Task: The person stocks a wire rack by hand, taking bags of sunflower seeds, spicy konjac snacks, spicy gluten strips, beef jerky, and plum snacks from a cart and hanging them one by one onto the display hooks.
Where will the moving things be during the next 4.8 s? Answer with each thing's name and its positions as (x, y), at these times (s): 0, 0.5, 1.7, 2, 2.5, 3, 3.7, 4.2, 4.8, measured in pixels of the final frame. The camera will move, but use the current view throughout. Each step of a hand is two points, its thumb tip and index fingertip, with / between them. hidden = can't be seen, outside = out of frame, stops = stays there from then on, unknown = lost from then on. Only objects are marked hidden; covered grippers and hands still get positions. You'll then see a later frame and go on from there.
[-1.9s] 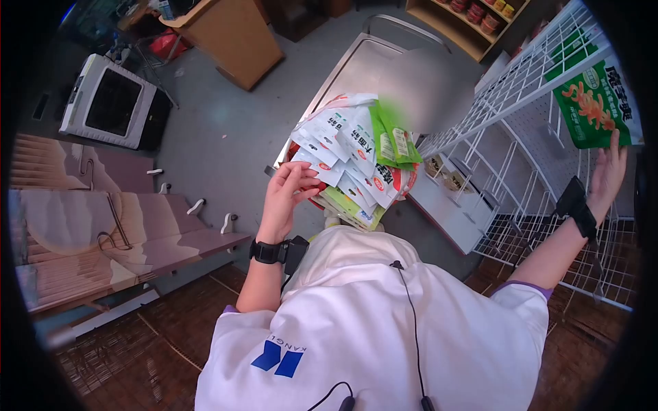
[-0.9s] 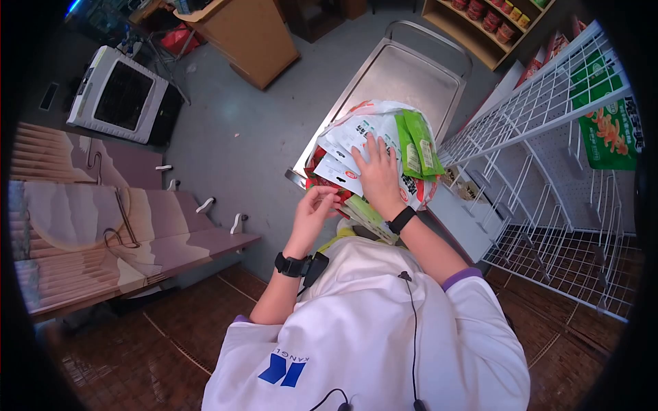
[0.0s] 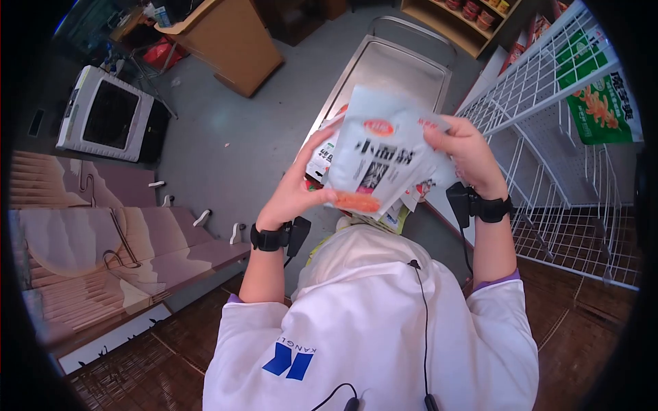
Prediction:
white large gluten strip bag with green label: (325, 156) (325, 156) (344, 146) (348, 143) (544, 185) hidden hidden hidden hidden
white large gluten strip bag with green label: (413, 159) (469, 190) (237, 184) (235, 186) (257, 159) (304, 147) (314, 155) (342, 172) (466, 233)
white small gluten strip bag with pink label: (376, 152) (406, 190) (209, 225) (207, 227) (217, 195) (242, 170) (258, 186) (280, 204) (354, 223)
white small gluten strip bag with pink label: hidden hidden (238, 220) (239, 221) hidden hidden hidden hidden (404, 204)
left hand: (341, 198)/(329, 133) (395, 222)/(403, 184) (215, 243)/(224, 214) (215, 244)/(225, 216) (235, 239)/(225, 198) (232, 192)/(259, 164) (242, 206)/(269, 175) (265, 227)/(285, 190) (349, 252)/(361, 202)
right hand: (428, 132)/(414, 133) (449, 156)/(430, 150) (348, 176)/(334, 159) (354, 153)/(355, 153) (552, 184)/(546, 159) unknown

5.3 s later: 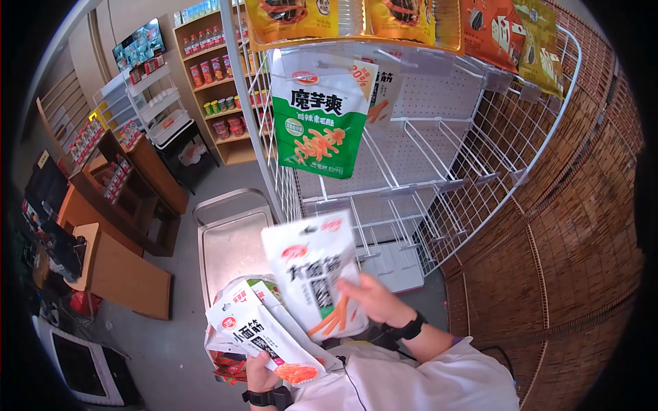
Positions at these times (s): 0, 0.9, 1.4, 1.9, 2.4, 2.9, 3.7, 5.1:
white large gluten strip bag with green label: (316, 277) (413, 132) (406, 123) (387, 105) (379, 99) (379, 99) (379, 99) hidden
white small gluten strip bag with pink label: (264, 339) (259, 349) (262, 347) (262, 350) (267, 342) (273, 332) (327, 254) (390, 101)
white small gluten strip bag with pink label: (283, 319) (275, 325) (279, 324) (279, 325) (250, 330) (221, 333) (275, 338) (272, 343)
right hand: (340, 286)/(328, 281) (437, 133)/(426, 119) (428, 123)/(418, 112) (404, 104)/(398, 100) (321, 305)/(307, 282) (295, 341)/(288, 306) (357, 255)/(360, 245) (417, 125)/(421, 116)

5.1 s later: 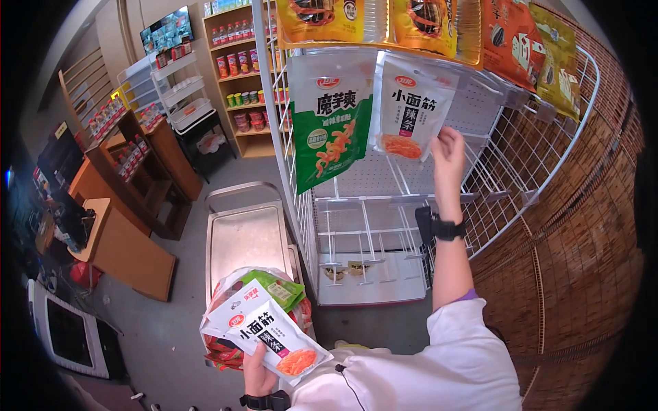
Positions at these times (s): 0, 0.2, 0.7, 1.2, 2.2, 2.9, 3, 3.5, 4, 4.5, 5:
white small gluten strip bag with pink label: (269, 335) (267, 335) (278, 334) (413, 176) (403, 127) (388, 152) stops
left hand: (259, 343)/(259, 329) (259, 345)/(257, 330) (271, 346)/(268, 328) (260, 347)/(267, 333) (266, 349)/(270, 336) (224, 359)/(224, 355) (231, 356)/(229, 350) (216, 337)/(222, 325) (211, 324)/(214, 324) (217, 340)/(220, 325) (230, 348)/(229, 332)
right hand: (436, 137)/(441, 129) (402, 204)/(402, 195) (296, 334)/(284, 315) (438, 167)/(439, 158) (428, 111)/(427, 103) (357, 252)/(357, 246) (313, 314)/(310, 309) (287, 348)/(281, 342) (289, 354)/(284, 342) (280, 356)/(274, 331) (271, 338)/(266, 329)

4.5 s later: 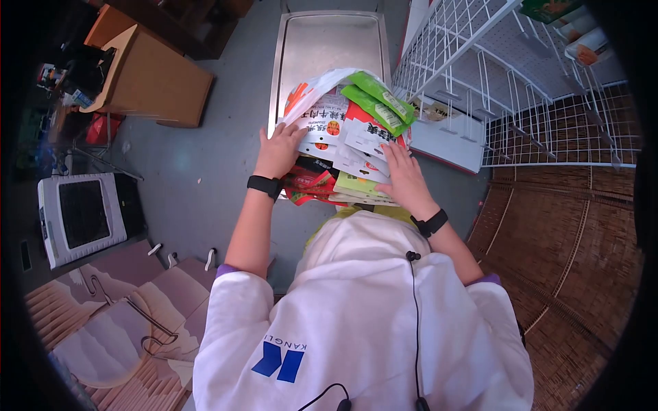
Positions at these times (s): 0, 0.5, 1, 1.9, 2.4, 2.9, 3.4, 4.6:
red and white konjac snack bag: (370, 132) (371, 129) (358, 191) (488, 170) (516, 175) (564, 157) (622, 123) hidden
red and white konjac snack bag: hidden hidden (353, 205) (437, 162) (472, 167) (498, 173) (507, 170) (495, 172)
red and white konjac snack bag: hidden hidden hidden hidden hidden hidden (530, 147) (518, 139)
left hand: (293, 153)/(304, 130) (317, 164)/(321, 140) (321, 215)/(327, 168) (456, 198)/(452, 178) (490, 198)/(480, 183) (505, 196)/(495, 179) (503, 196)/(493, 178) (492, 201)/(482, 181)
right hand: (384, 182)/(388, 146) (382, 156)/(377, 142) (412, 184)/(398, 170) (534, 134)/(531, 110) (538, 158)/(542, 151) (577, 148)/(580, 144) unknown

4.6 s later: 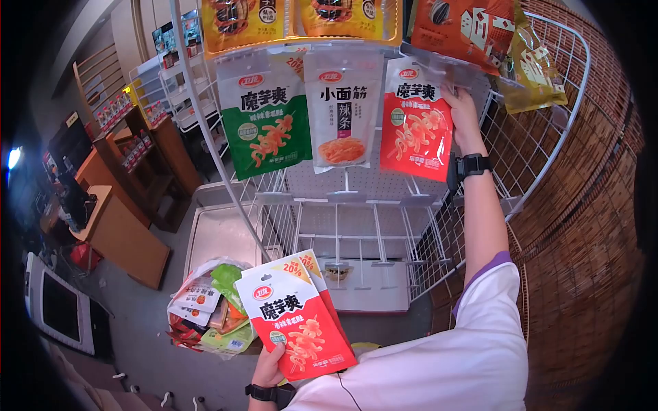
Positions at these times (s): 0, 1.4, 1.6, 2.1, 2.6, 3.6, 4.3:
red and white konjac snack bag: (295, 319) (314, 303) (347, 259) (428, 158) (430, 145) (425, 103) (425, 103)
red and white konjac snack bag: (317, 283) (265, 316) (290, 314) (298, 313) (294, 313) (294, 313) (406, 188)
left hand: (282, 343)/(281, 329) (288, 337)/(282, 325) (290, 339)/(286, 326) (287, 342)/(283, 329) (286, 342)/(282, 331) (286, 343)/(282, 331) (304, 342)/(299, 316)
right hand: (444, 86)/(442, 82) (340, 295)/(335, 283) (385, 247)/(379, 237) (467, 149)/(458, 143) (471, 139)/(463, 132) (447, 172)/(449, 167) (434, 188)/(434, 183)

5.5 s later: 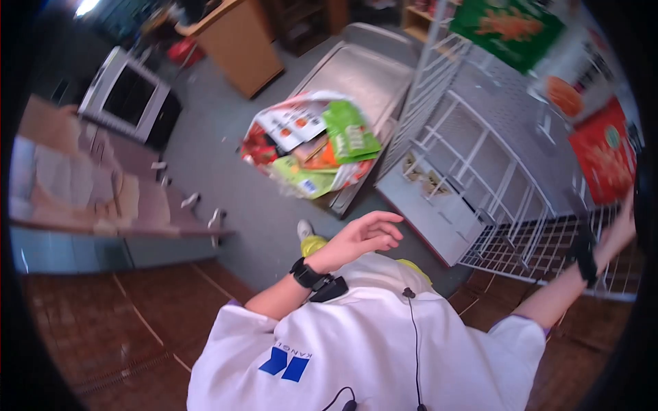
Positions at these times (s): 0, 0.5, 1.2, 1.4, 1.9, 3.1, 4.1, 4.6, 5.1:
red and white konjac snack bag: (605, 152) (626, 136) stops
white and brown beef jerky bag: (296, 119) (296, 119) (290, 109) (296, 106) (292, 113) (312, 138) (565, 217) (633, 229) (629, 222)
white and brown beef jerky bag: (281, 133) (281, 133) (278, 127) (277, 126) (275, 122) (267, 187) (441, 219) (447, 220) (438, 220)
left hand: (390, 242)/(401, 220) (310, 194)/(311, 185) (242, 166)/(247, 157) (240, 150)/(246, 142) (238, 141)/(243, 133) (269, 158)/(280, 151) (414, 219)/(415, 216) (420, 227)/(422, 219) (409, 229)/(411, 222)
right hand: (630, 190)/(636, 187) (371, 190)/(371, 183) (288, 126)/(283, 118) (304, 104)/(304, 101) (295, 132)/(293, 128) (333, 120)/(355, 107) (567, 271)/(582, 258) unknown

